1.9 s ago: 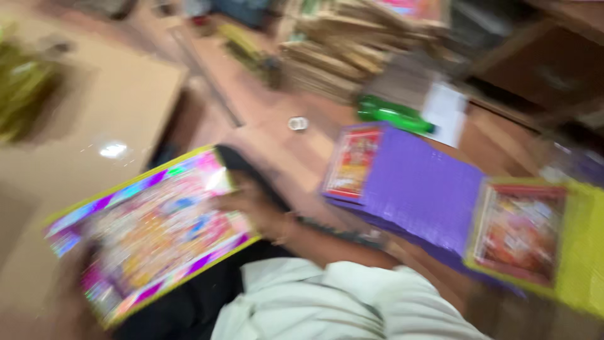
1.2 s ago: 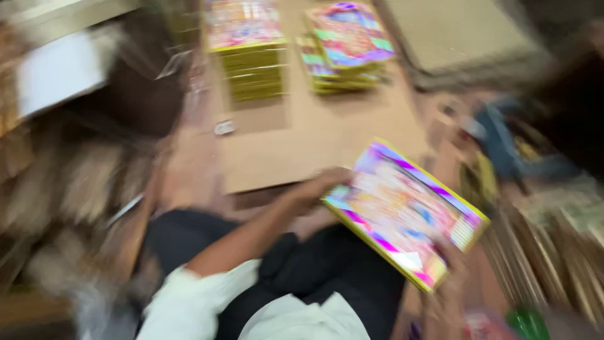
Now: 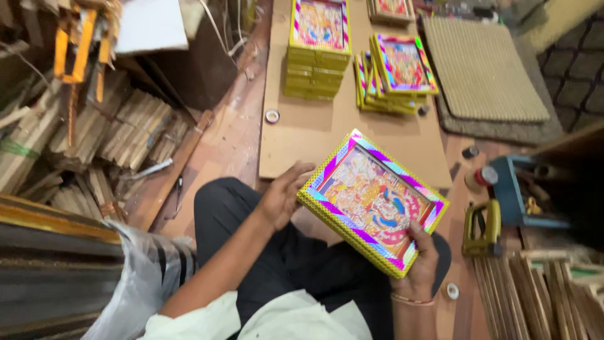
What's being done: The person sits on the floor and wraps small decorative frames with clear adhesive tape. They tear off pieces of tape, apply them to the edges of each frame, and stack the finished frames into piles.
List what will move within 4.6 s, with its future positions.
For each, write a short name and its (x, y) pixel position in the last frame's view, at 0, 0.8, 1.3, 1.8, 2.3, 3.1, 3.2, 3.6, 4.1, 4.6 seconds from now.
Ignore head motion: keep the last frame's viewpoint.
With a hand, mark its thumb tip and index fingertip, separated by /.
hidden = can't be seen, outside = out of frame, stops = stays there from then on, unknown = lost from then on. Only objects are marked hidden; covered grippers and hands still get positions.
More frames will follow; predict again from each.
bunch of striped frames with blue and pink picture: (373, 202) (462, 154) (459, 151) (452, 139) stops
bunch of striped frames with red and green picture: (402, 64) (402, 64) (402, 64) (404, 65) (402, 66) (371, 116) (357, 122) (335, 135) (332, 139) (348, 144)
left hand: (298, 166)/(317, 168) (351, 136)/(347, 136) (371, 94)/(359, 105) (401, 72)/(392, 81) (394, 71)/(395, 75) (339, 108)/(330, 83) (318, 128)/(316, 98) (301, 153)/(291, 107) (295, 156)/(297, 111) (314, 140)/(315, 118)
right hand: (414, 224)/(404, 209) (459, 190)/(455, 182) (462, 188)/(457, 181) (429, 75)/(427, 88) (428, 77)/(424, 81) (394, 144)/(404, 126) (376, 144)/(392, 121) (356, 166)/(380, 123) (349, 174)/(355, 155) (375, 177)/(378, 157)

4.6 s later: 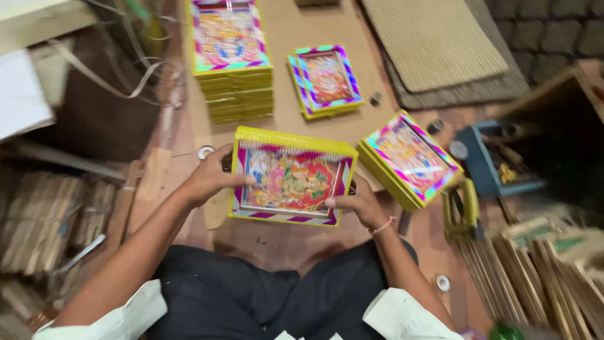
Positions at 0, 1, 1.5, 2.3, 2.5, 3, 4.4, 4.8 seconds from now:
bunch of striped frames with red and green picture: (291, 178) (431, 147) (431, 148) (431, 148) (431, 148) (431, 148) (431, 148) hidden
bunch of striped frames with dark red picture: (326, 80) (326, 80) (326, 80) (313, 77) (317, 81) (302, 149) (409, 137) (442, 138)
left hand: (252, 182)/(250, 149) (410, 110)/(390, 111) (362, 100)/(355, 101) (315, 102)/(294, 100) (310, 109)/(301, 110) (315, 184)/(311, 178) (363, 111)/(359, 112) (419, 105)/(406, 107)
right hand: (331, 204)/(331, 175) (458, 174)/(450, 175) (466, 183)/(481, 180) (339, 86)/(344, 93) (346, 89)/(353, 92) (329, 156)/(342, 135) (440, 178)/(442, 170) (471, 168)/(467, 175)

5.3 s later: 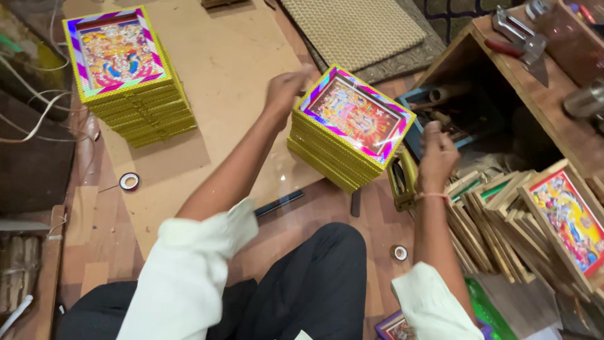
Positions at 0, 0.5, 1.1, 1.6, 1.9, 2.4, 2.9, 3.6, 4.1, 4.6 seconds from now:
bunch of striped frames with dark red picture: (355, 115) (353, 119) (354, 117) (356, 119) (356, 119) (355, 120) (353, 120) (336, 117) (291, 74) (218, 37)
left hand: (308, 69)/(309, 84) (299, 90)/(304, 97) (265, 97)/(276, 98) (295, 150)/(293, 133) (294, 150)/(293, 135) (294, 149)/(291, 134) (297, 151)/(292, 133) (311, 176)/(307, 162) (272, 133)/(274, 131) (206, 99)/(215, 94)
right hand: (430, 127)/(418, 131) (439, 104)/(402, 108) (434, 131)/(400, 119) (391, 136)/(381, 127) (391, 139)/(381, 128) (395, 141)/(387, 127) (395, 131)/(384, 130) (385, 137)/(374, 129) (340, 93)/(328, 95) (279, 72)/(278, 85)

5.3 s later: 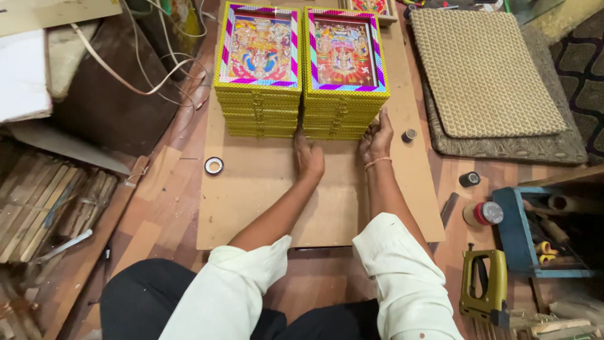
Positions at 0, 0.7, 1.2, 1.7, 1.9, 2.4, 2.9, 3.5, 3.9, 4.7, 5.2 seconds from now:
bunch of yellow frames with red-bordered picture: hidden outside outside outside outside outside outside (419, 202) (417, 198) (404, 197) (291, 215)
left hand: (316, 133)/(297, 119) outside/(264, 318) (257, 316)/(258, 292) (252, 306)/(265, 299) (247, 305)/(262, 312) (268, 335)/(251, 309) (302, 323)/(305, 295) (297, 279)/(297, 260) (294, 295)/(295, 272) (301, 254)/(306, 243) (254, 229)/(256, 214)
right hand: (388, 102)/(361, 109) outside outside outside outside outside unknown

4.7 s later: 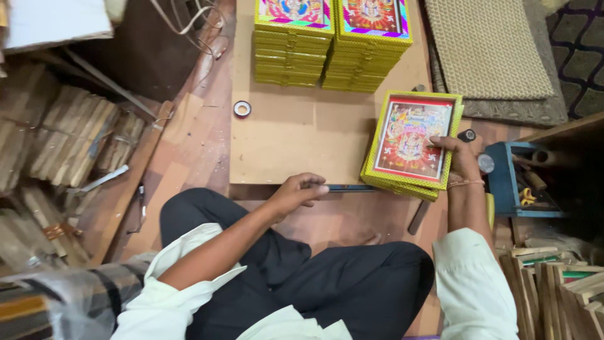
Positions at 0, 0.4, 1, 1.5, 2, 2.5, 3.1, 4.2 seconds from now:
bunch of yellow frames with red-bordered picture: (413, 144) (315, 154) stops
small shiny gold tape roll: (438, 290) (438, 290) (438, 290) (438, 290) (431, 283) (418, 268) (453, 278) (334, 256)
left hand: (322, 190)/(324, 184) (283, 165)/(281, 155) (271, 157)/(271, 146) (291, 204)/(286, 193) (365, 298)/(366, 288) (428, 325)/(431, 319) (410, 309)/(413, 295) (322, 260)/(330, 251)
right hand: (434, 140)/(426, 135) (327, 164)/(328, 155) (315, 173)/(325, 168) (455, 300)/(463, 296) (424, 279)/(428, 280) (415, 269)/(418, 268) (446, 271)/(452, 273) (345, 260)/(338, 250)

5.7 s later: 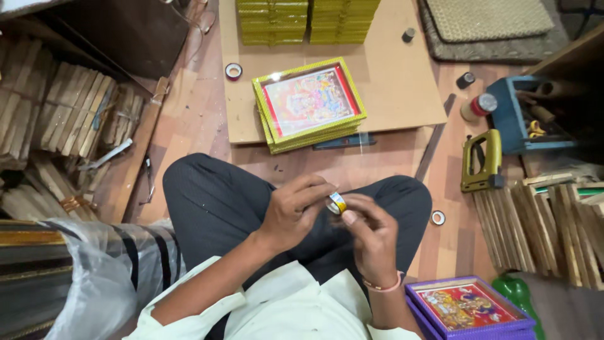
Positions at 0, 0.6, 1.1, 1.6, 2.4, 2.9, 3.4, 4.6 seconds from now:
small shiny gold tape roll: (336, 203) (334, 212) (332, 215) (331, 216) (329, 217) (331, 218) (333, 218) (331, 223)
left hand: (323, 200)/(331, 188) (319, 209)/(337, 194) (324, 210)/(335, 195) (319, 213)/(332, 196) (318, 214)/(331, 198) (317, 214)/(332, 199) (321, 217)/(335, 201) (319, 220)/(333, 204)
right hand: (347, 216)/(345, 205) (345, 225)/(342, 224) (344, 229)/(340, 229) (340, 228)/(340, 227) (341, 231)/(339, 230) (341, 228)/(348, 221) (344, 223)/(346, 216) (341, 228)/(342, 224)

